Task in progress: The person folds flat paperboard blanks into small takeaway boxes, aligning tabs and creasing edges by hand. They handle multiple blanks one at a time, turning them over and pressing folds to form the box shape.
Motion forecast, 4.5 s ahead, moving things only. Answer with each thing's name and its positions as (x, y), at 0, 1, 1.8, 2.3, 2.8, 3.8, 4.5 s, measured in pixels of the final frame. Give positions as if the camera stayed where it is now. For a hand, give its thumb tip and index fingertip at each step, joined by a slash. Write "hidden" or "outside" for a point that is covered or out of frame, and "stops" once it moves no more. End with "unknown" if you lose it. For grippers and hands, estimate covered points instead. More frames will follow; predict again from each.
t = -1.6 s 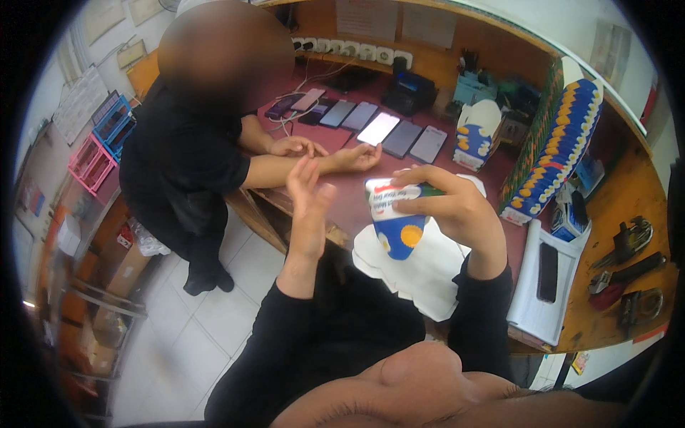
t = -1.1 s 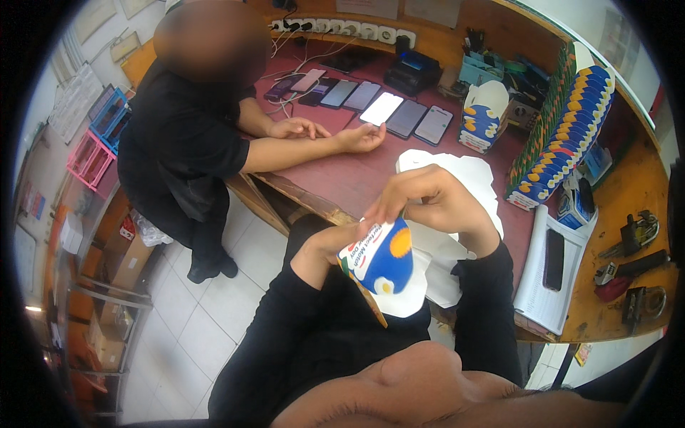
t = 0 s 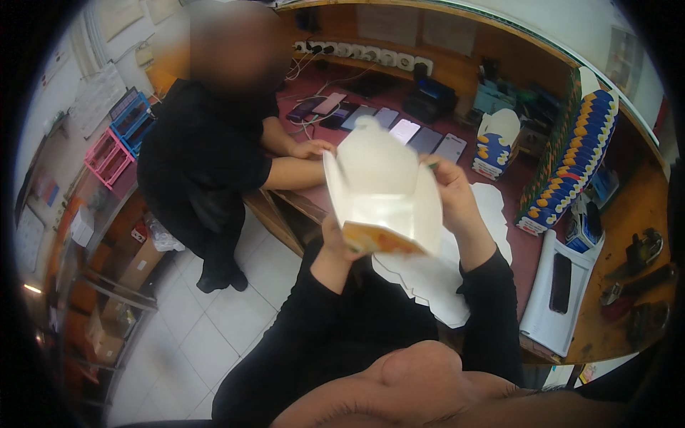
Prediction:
colorful folded takeaway box: (381, 195) (366, 201) (374, 208) (395, 207) (400, 219) (384, 261) (416, 224)
left hand: (344, 189)/(372, 167) (368, 230)/(369, 199) (378, 244)/(382, 198) (390, 235)/(394, 202) (394, 243)/(393, 208) (350, 280)/(361, 234) (411, 228)/(411, 205)
right hand: (418, 185)/(413, 178) (402, 241)/(414, 237) (402, 249)/(426, 198) (426, 209)/(454, 149) (483, 166)/(497, 102) (549, 185)/(570, 111) (460, 189)/(449, 161)

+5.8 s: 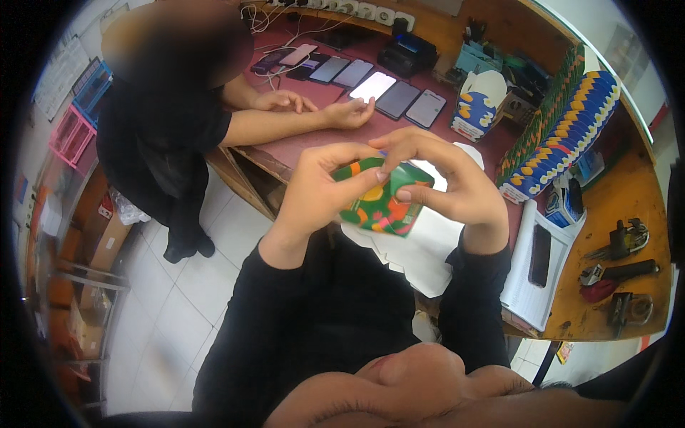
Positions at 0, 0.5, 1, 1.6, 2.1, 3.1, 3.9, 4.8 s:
colorful folded takeaway box: (383, 197) (364, 205) (347, 213) (348, 217) (347, 213) (346, 222) (144, 204) (376, 237)
left hand: (382, 179)/(383, 162) (375, 212)/(376, 170) (359, 222)/(369, 181) (353, 227)/(375, 187) (357, 229)/(377, 186) (354, 241)/(379, 190) (170, 238)/(128, 235) (369, 231)/(371, 189)
right hand: (403, 198)/(391, 174) (399, 197)/(398, 181) (393, 212)/(400, 199) (392, 219)/(404, 211) (390, 218)/(406, 212) (405, 240)/(410, 236) unknown

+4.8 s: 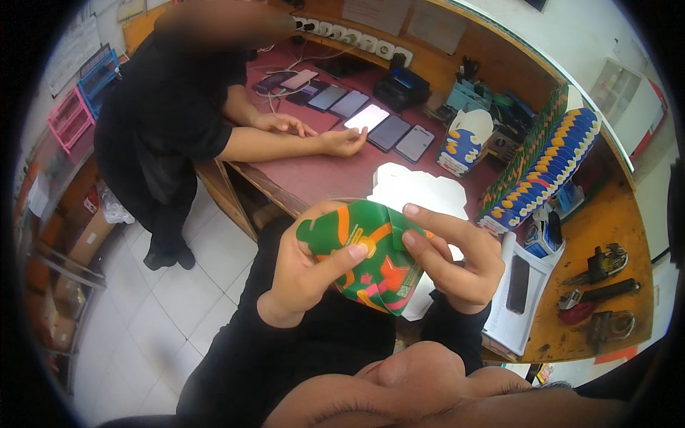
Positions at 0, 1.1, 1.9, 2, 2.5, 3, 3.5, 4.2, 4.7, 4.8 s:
colorful folded takeaway box: (366, 255) (354, 242) (342, 228) (341, 225) (355, 225) (347, 215) (348, 208) (355, 184) (345, 173) (345, 174)
left hand: (361, 249)/(364, 211) (353, 239)/(355, 209) (349, 235)/(350, 222) (346, 234)/(344, 220) (360, 264)/(354, 254) (357, 249)/(351, 233) (350, 246)/(346, 232) (322, 227)/(303, 138) (345, 225)/(281, 123) (342, 215)/(280, 125)
right hand: (415, 242)/(407, 234) (409, 241)/(398, 230) (427, 183)/(470, 141) (426, 181)/(495, 134) (386, 269)/(365, 145) (373, 258)/(361, 164) (363, 257)/(366, 168) (373, 250)/(387, 147) (383, 233)/(377, 205) (378, 229)/(369, 201)

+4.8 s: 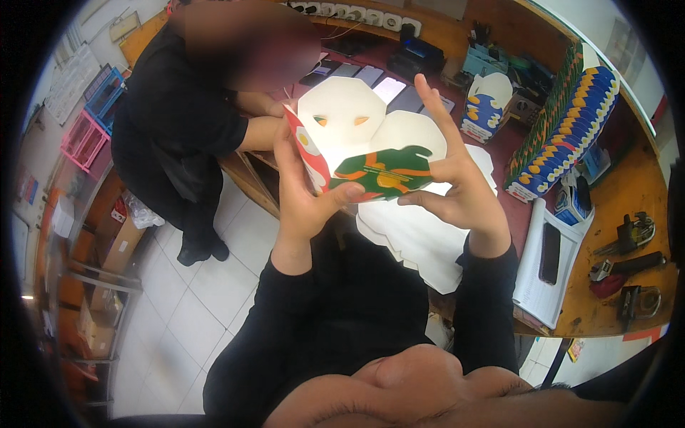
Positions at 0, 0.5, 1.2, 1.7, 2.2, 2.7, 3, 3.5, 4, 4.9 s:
colorful folded takeaway box: (364, 150) (364, 154) (377, 136) (411, 163) (478, 75) (472, 111) (450, 93) (462, 137) (465, 153) (498, 82)
left hand: (364, 192)/(292, 109) (379, 224)/(289, 128) (373, 198)/(310, 102) (402, 194)/(377, 118) (446, 131)/(425, 69) (462, 156)/(439, 87) (452, 140)/(435, 109) (454, 180)/(442, 186) (458, 199)/(437, 217) (383, 221)/(342, 169)
right hand: (403, 202)/(391, 175) (402, 182)/(386, 180) (404, 180)/(405, 148) (433, 200)/(440, 179) (480, 86)/(515, 85) (510, 135)/(494, 84) (496, 149)/(517, 99) (459, 194)/(485, 162) (450, 213)/(498, 145) (504, 100)/(497, 90)

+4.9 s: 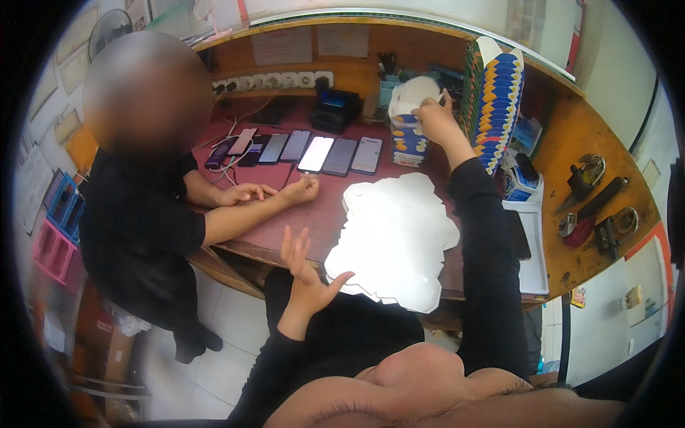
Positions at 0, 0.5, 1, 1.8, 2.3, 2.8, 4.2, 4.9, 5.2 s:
colorful folded takeaway box: (413, 107) (411, 118) (415, 125) stops
white-backed printed paperboard blank: (394, 241) (394, 241) (392, 244) (383, 238) (384, 229) (379, 200) (366, 206) (377, 262) (371, 251)
left hand: (351, 273)/(300, 242) (346, 281)/(319, 245) (360, 256)/(339, 239) (342, 235)/(331, 227) (337, 224)/(328, 215) (344, 253)/(307, 216) (315, 264)/(277, 243) (334, 255)/(340, 249) (335, 243)/(338, 239)
right hand: (424, 121)/(415, 115) (416, 119)/(412, 94) (399, 211)/(400, 163) (390, 207)/(397, 176) (395, 186)/(399, 170) (429, 157)/(433, 130) (426, 194)/(419, 187) (418, 218)/(410, 216) (405, 208)/(399, 201)

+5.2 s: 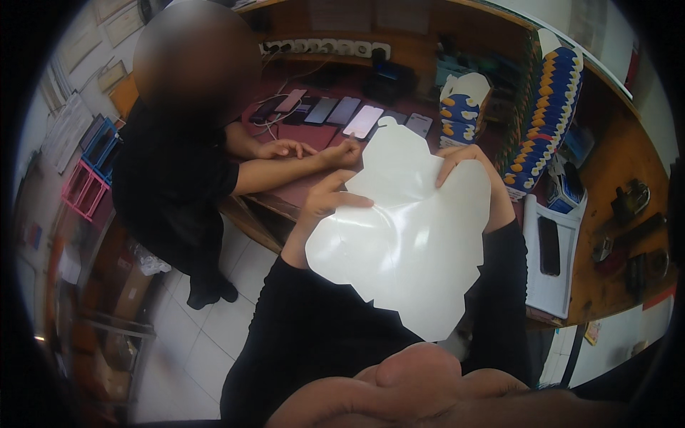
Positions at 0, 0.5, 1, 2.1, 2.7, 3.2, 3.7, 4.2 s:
white-backed printed paperboard blank: (399, 227) (405, 218) (393, 229) (392, 237) (364, 176) (363, 182) (372, 158) (406, 164)
left hand: (364, 211)/(368, 207) (349, 194)/(315, 168) (343, 192)/(319, 178) (346, 197)/(351, 194) (296, 187)/(309, 177) (333, 204)/(332, 191) (352, 203)/(336, 191) (385, 207)/(387, 179)
right hand: (442, 188)/(438, 180) (444, 205)/(427, 179) (439, 207)/(409, 207) (408, 171)/(399, 171) (439, 180)/(419, 157) (432, 173)/(422, 165) (434, 146)/(436, 134) (445, 150)/(446, 135)

